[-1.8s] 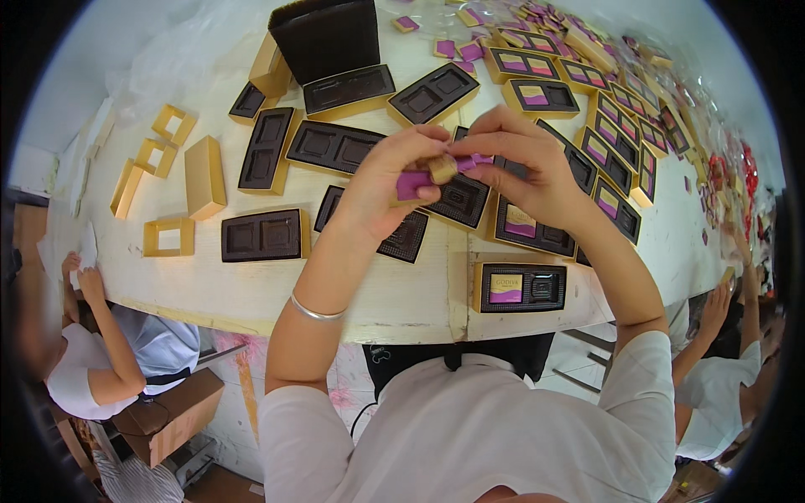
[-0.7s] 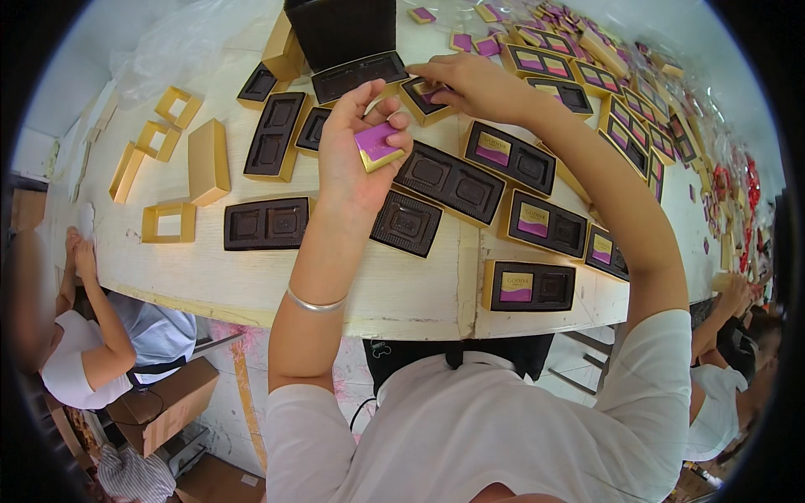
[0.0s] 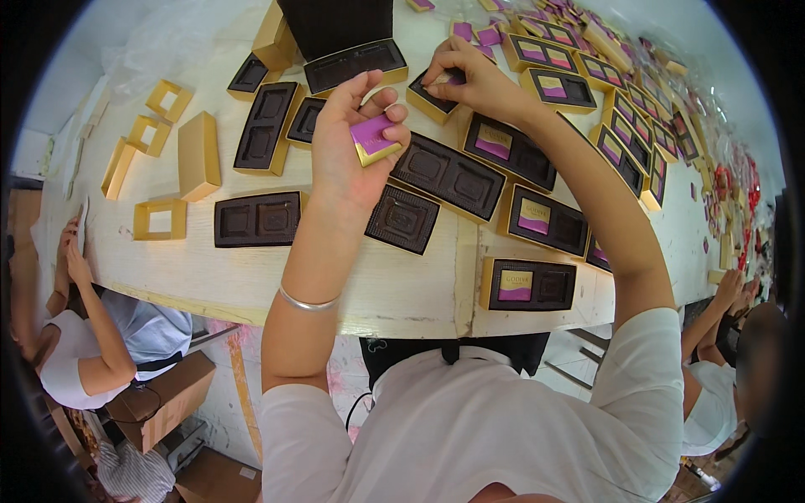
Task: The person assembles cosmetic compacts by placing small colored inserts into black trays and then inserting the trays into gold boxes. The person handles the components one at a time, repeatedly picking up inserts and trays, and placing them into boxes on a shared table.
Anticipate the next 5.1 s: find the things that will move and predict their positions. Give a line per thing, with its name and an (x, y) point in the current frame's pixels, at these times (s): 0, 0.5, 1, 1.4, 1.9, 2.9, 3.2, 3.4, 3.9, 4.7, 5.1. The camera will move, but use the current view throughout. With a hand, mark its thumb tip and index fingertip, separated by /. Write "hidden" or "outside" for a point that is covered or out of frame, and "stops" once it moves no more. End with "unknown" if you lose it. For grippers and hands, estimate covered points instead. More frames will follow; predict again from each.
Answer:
purple and gold insert: (374, 140) (400, 150) (498, 137) (469, 145) (418, 164) (428, 177) stops
gold box with black tray: (449, 175) (449, 175) (449, 175) (449, 175) (430, 164) (452, 186) stops
gold box with black tray: (384, 214) (384, 214) (384, 214) (384, 214) (384, 214) (384, 214) (384, 214) (384, 214) (384, 214) (430, 242) (432, 240)
left hand: (361, 79)/(378, 79) (378, 80)/(409, 86) (474, 123)/(491, 122) (458, 133)/(461, 104) (406, 129)/(406, 118) (391, 117)/(390, 116) (387, 114)/(390, 112) (391, 100)/(394, 101) (385, 81)/(388, 78) (456, 294)/(454, 250) (369, 83)/(442, 90)
right hand: (429, 92)/(428, 85) (422, 161)/(399, 125) (502, 140)/(500, 120) (488, 163)/(484, 144) (424, 186)/(428, 169) (524, 14)/(545, 2) (539, 23)/(542, 16) (554, 14)/(558, 20) (551, 26)/(551, 24) (538, 5)/(545, 1) (433, 92)/(431, 69)

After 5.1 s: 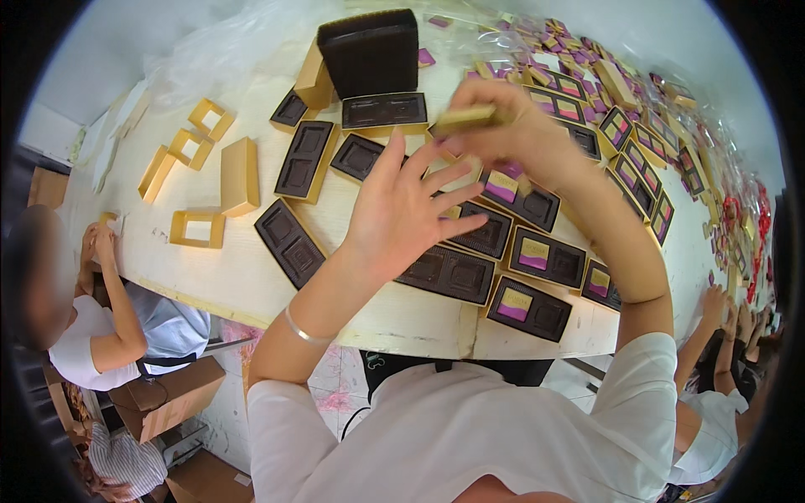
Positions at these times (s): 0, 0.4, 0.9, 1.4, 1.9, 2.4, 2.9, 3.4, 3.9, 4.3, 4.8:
purple and gold insert: (465, 119) (441, 147) (403, 152) (381, 102) (376, 109) stops
purple and gold insert: hidden (388, 192) (364, 178) (304, 152) (288, 151) (303, 146) (337, 154) (360, 133) (369, 162) (360, 142) (378, 182)
purple and gold insert: hidden (409, 210) (374, 196) (316, 165) (305, 162) (317, 170) (322, 176) (312, 162) (312, 165) (312, 168) (311, 160)
gold box with black tray: (371, 163) (371, 163) (371, 163) (371, 163) (371, 163) (371, 163) (371, 163) (371, 163) (386, 156) (387, 144) (394, 162)
left hand: (400, 134)/(460, 142) (389, 155)/(419, 156) (385, 156)/(398, 159) (301, 118)/(327, 112) (272, 118)/(308, 114) (274, 117)/(330, 119) (324, 139)/(344, 148) (330, 145)/(333, 144) (353, 176)/(356, 162) (319, 132)/(329, 127) (261, 118)/(320, 104)
right hand: (451, 146)/(451, 125) (424, 182)/(401, 114) (412, 168)/(386, 139) (386, 120)/(378, 100) (372, 114)/(373, 107) (323, 153)/(314, 131) (356, 166)/(324, 142) (382, 132)/(377, 128) (376, 163)/(386, 158) (371, 153)/(377, 147) (332, 155)/(312, 141)

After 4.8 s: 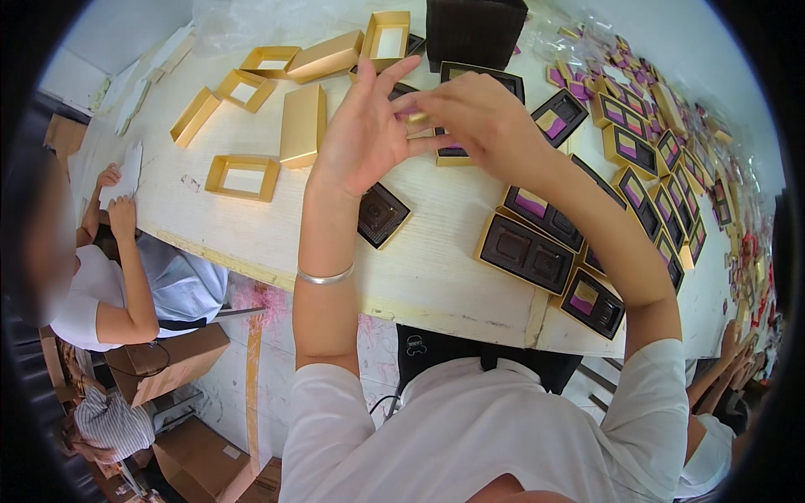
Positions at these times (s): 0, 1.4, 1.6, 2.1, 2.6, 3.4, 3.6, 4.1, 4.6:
purple and gold insert: (416, 117) (367, 151) (381, 148) (433, 159) stops
purple and gold insert: hidden hidden hidden hidden hidden hidden hidden (429, 77) (389, 69)
bunch of purple and gold inserts: hidden hidden hidden hidden hidden (579, 59) (435, 93) (400, 112) (367, 111)
gold box with black tray: (398, 96) (367, 148) (382, 143) (395, 134) (445, 148) stops
left hand: (366, 59)/(425, 63) (342, 133)/(346, 126) (340, 133)/(348, 130) (368, 139)/(354, 127) (410, 125)/(401, 89) (419, 47)/(473, 68) (395, 59)/(456, 68) (391, 77)/(416, 79) (382, 77)/(385, 74)
right hand: (436, 117)/(422, 96) (372, 146)/(364, 143) (380, 138)/(370, 131) (607, 66)/(621, 51) (617, 73)/(618, 65) (566, 29)/(553, 17) (438, 105)/(415, 64) (438, 87)/(427, 61) (420, 79)/(400, 41)

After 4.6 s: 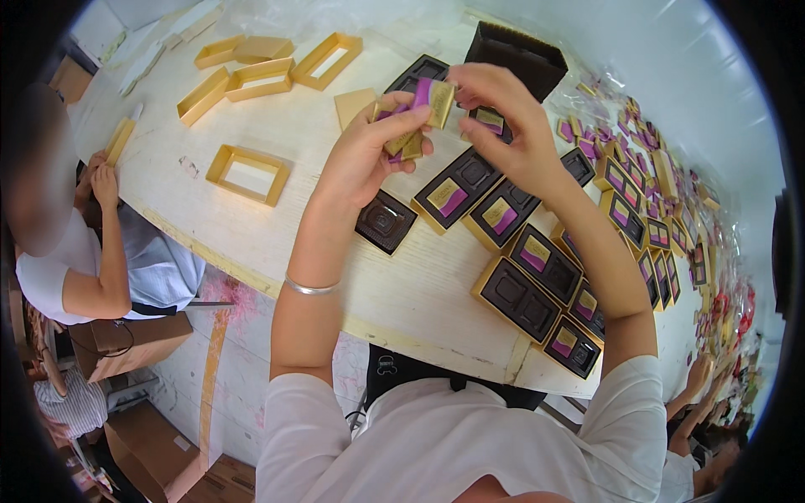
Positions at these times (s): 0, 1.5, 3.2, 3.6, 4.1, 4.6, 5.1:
purple and gold insert: (434, 102) (409, 110) (404, 110) (404, 110) hidden hidden hidden
purple and gold insert: hidden hidden (340, 194) (365, 218) hidden hidden hidden
bunch of purple and gold inserts: (400, 138) (320, 111) (306, 212) (294, 239) (579, 114) hidden hidden
gold box with black tray: (372, 216) (372, 216) (361, 202) (402, 238) (520, 257) hidden hidden
left hand: (425, 108)/(424, 104) (302, 70)/(324, 67) (324, 206)/(321, 191) (304, 210)/(313, 197) (593, 107)/(590, 109) (657, 184)/(653, 166) (684, 332)/(686, 325)
right hand: (461, 120)/(455, 78) (423, 116)/(415, 107) (348, 200)/(348, 196) (380, 211)/(377, 195) (638, 226)/(640, 222) (675, 336)/(682, 328) (710, 295)/(712, 294)

